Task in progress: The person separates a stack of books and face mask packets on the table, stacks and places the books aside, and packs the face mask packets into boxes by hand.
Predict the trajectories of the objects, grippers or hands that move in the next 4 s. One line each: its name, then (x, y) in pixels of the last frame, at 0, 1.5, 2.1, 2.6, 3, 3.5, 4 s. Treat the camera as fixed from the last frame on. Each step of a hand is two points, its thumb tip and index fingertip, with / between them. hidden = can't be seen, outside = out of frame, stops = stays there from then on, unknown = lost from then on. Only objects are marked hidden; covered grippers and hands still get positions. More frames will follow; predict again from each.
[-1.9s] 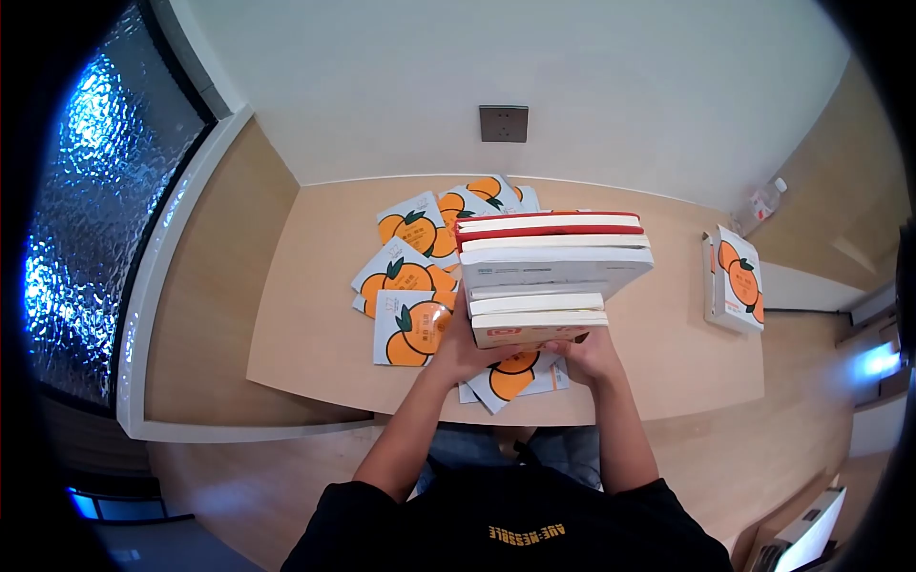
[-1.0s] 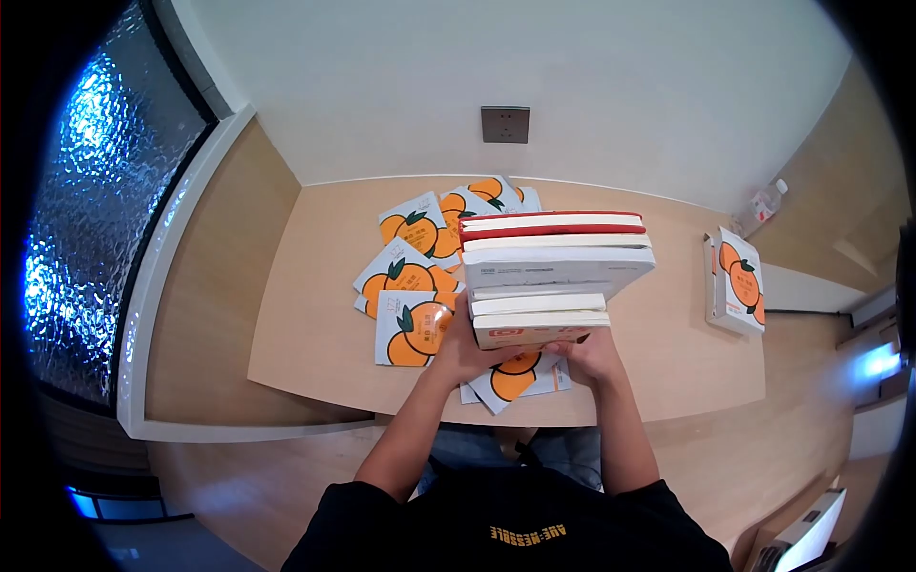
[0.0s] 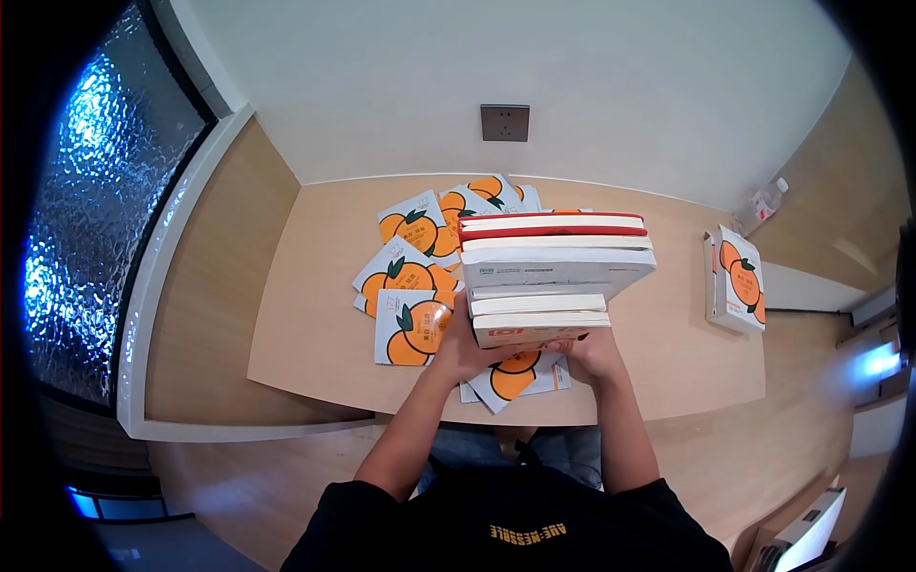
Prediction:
stack of books: (550, 277) (569, 268) (358, 258) (301, 233) (306, 234) (300, 237) (300, 227)
left hand: (519, 353)/(484, 300) (505, 356)/(475, 292) (319, 315)/(324, 303) (253, 256)/(270, 263) (264, 265)/(265, 285) (296, 283)/(266, 288) (280, 268)/(268, 272)
right hand: (545, 350)/(570, 292) (552, 345)/(565, 302) (360, 297)/(377, 285) (291, 246)/(311, 246) (301, 250)/(334, 247) (293, 265)/(335, 236) (297, 254)/(337, 226)

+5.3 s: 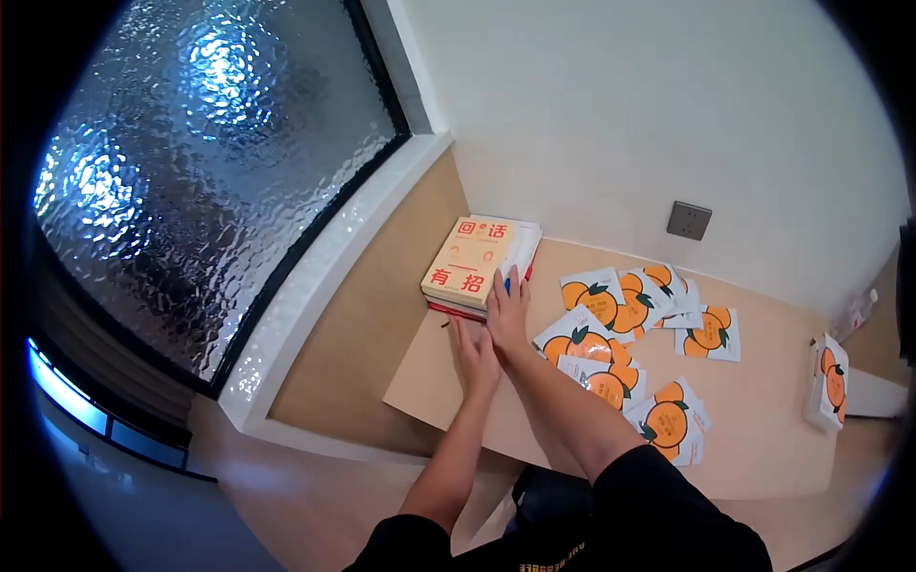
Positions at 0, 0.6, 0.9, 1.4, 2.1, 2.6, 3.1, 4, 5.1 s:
bunch of orange-print mask packets: (667, 422) (667, 422) (667, 422) (667, 422) (667, 422) (667, 422) (694, 382) (672, 446) (647, 391)
orange-print mask packet: hidden hidden hidden (695, 431) (695, 431) (695, 431) (718, 393) (701, 379) (701, 374)
orange-print mask packet: (601, 386) (601, 386) (601, 386) (601, 386) (622, 384) (631, 356) stops
left hand: (483, 327)/(455, 314) (506, 359)/(490, 342) (501, 353)/(489, 341) (525, 377)/(505, 353) (656, 449)/(640, 406) (622, 426)/(602, 395) (661, 405)/(637, 364) (669, 410)/(663, 396) (656, 396)/(654, 381)
right hand: (492, 294)/(500, 272) (487, 304)/(497, 278) (483, 305)/(492, 279) outside unknown

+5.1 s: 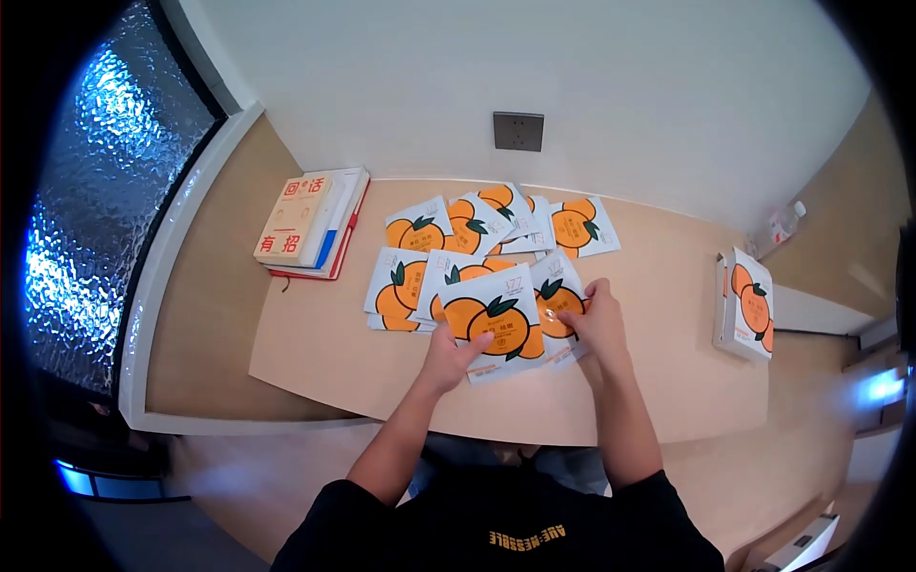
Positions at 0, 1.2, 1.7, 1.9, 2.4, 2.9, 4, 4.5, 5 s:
bunch of orange-print mask packets: (494, 326) (538, 351) (498, 347) (475, 299) (552, 269) (549, 279) (528, 305) (541, 318) (542, 326)
orange-print mask packet: (461, 279) (461, 279) (464, 285) (520, 266) hidden hidden hidden hidden hidden
orange-print mask packet: (578, 227) (578, 227) (578, 227) (578, 227) (578, 227) (578, 227) (578, 227) (576, 230) (604, 230)
left hand: (488, 334)/(488, 317) (519, 361)/(522, 346) (469, 356)/(473, 344) (472, 322)/(460, 305) (540, 291)/(533, 266) (549, 302)/(535, 269) (535, 327)/(530, 310) (533, 333)/(538, 324) (535, 333)/(536, 321)
right hand: (560, 314)/(583, 298) (564, 285)/(551, 287) (464, 304)/(478, 250) (519, 275)/(542, 247) (595, 263)/(577, 247) (591, 281)/(574, 254) (586, 321)/(542, 296) (596, 234)/(628, 236) (639, 229)/(651, 227)

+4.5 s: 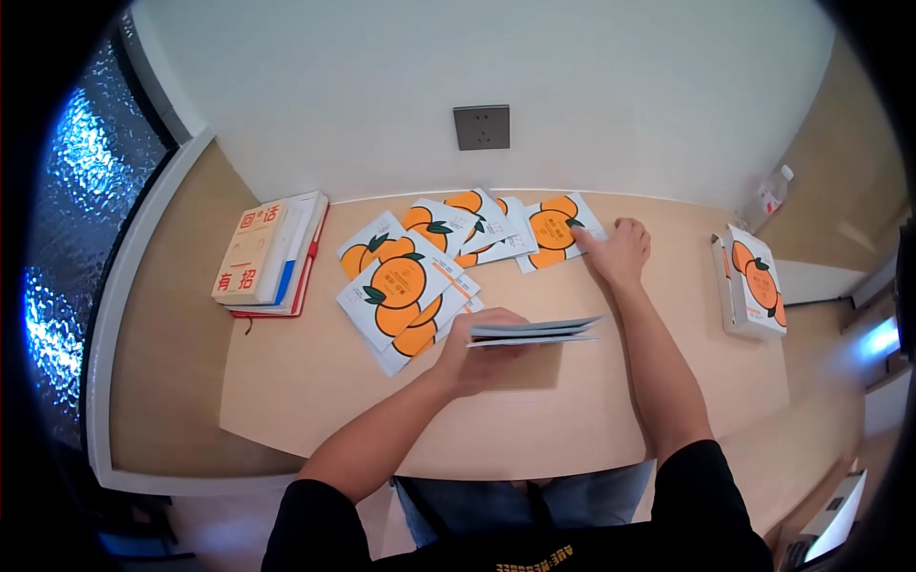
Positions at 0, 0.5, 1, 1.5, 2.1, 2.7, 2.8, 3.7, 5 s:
bunch of orange-print mask packets: (532, 332) (535, 341) (534, 326) (536, 337) (536, 349) (528, 347) (528, 349) (539, 349) (527, 360)
orange-print mask packet: (557, 230) (591, 222) (567, 307) hidden hidden hidden hidden hidden hidden
left hand: (526, 349)/(530, 339) (529, 349)/(528, 335) (533, 339)/(509, 303) (523, 341)/(532, 329) (523, 347)/(531, 329) (528, 349)/(531, 329) (524, 347)/(528, 325) (529, 351)/(533, 329) (536, 344)/(535, 331)
right hand: (580, 230)/(615, 229) (630, 213)/(644, 209) (603, 296)/(606, 289) (636, 283)/(623, 272) (613, 311)/(621, 314) (811, 526)/(779, 527) (791, 501)/(776, 511) (628, 332)/(632, 337) (823, 296)/(807, 277)

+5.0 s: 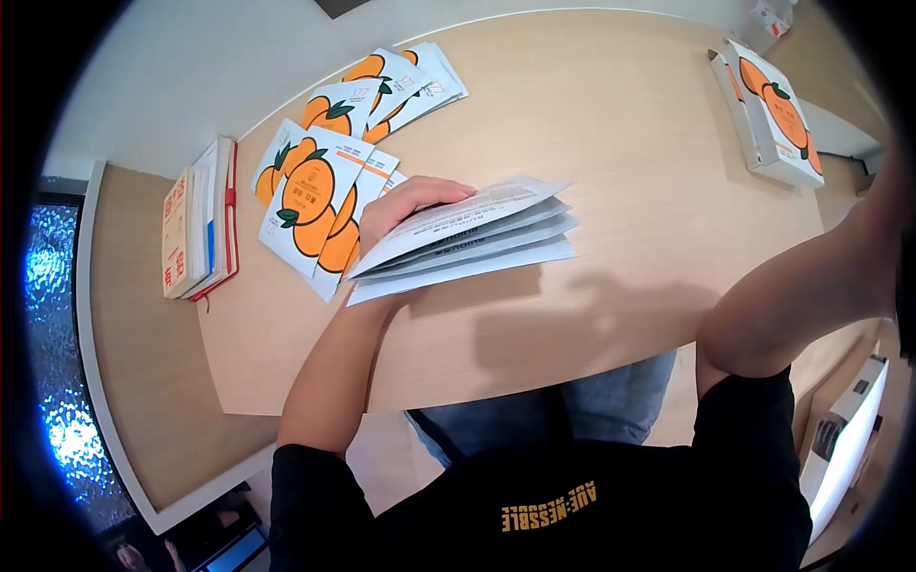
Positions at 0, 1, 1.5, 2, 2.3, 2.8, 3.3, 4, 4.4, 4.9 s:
left hand: (471, 218)/(467, 199) (473, 234)/(468, 198) (469, 231)/(469, 200) (473, 231)/(467, 198) (472, 232)/(468, 200) (469, 224)/(471, 200) (467, 233)/(464, 200) (474, 239)/(469, 199) stops

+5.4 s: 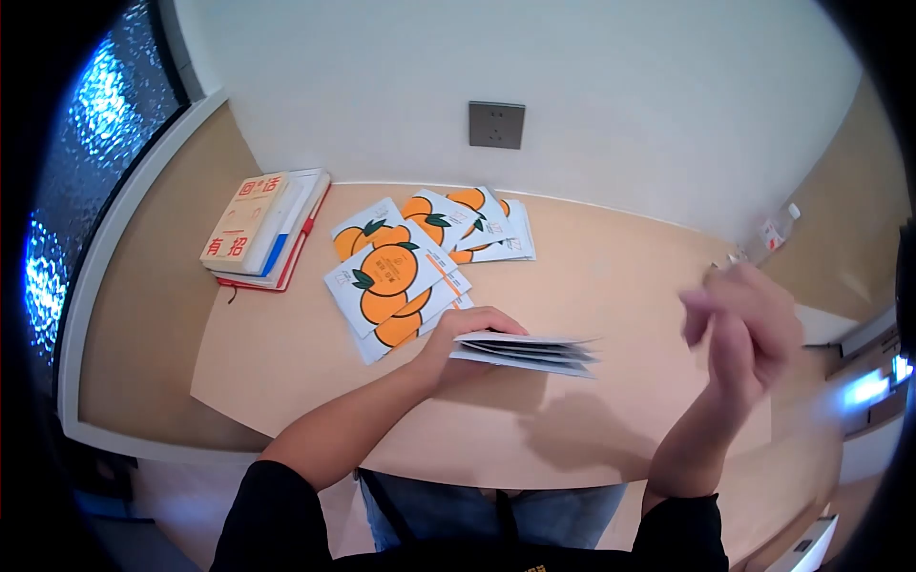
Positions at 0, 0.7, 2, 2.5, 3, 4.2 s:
bunch of orange-print mask packets: (525, 353) (526, 421) (517, 388) (518, 377) (525, 371) (519, 360)
orange-print mask packet: (389, 272) (384, 271) (462, 277) (478, 279) (572, 233) (556, 330)
left hand: (512, 354)/(522, 335) (512, 406)/(524, 399) (511, 371)/(527, 359) (516, 371)/(530, 349) (511, 370)/(527, 346) (512, 345)/(514, 325)
right hand: (704, 315)/(678, 295) (409, 287)/(441, 247) (502, 267)/(521, 259) (499, 293)/(524, 261) (582, 256)/(585, 240) (597, 356)/(566, 321)

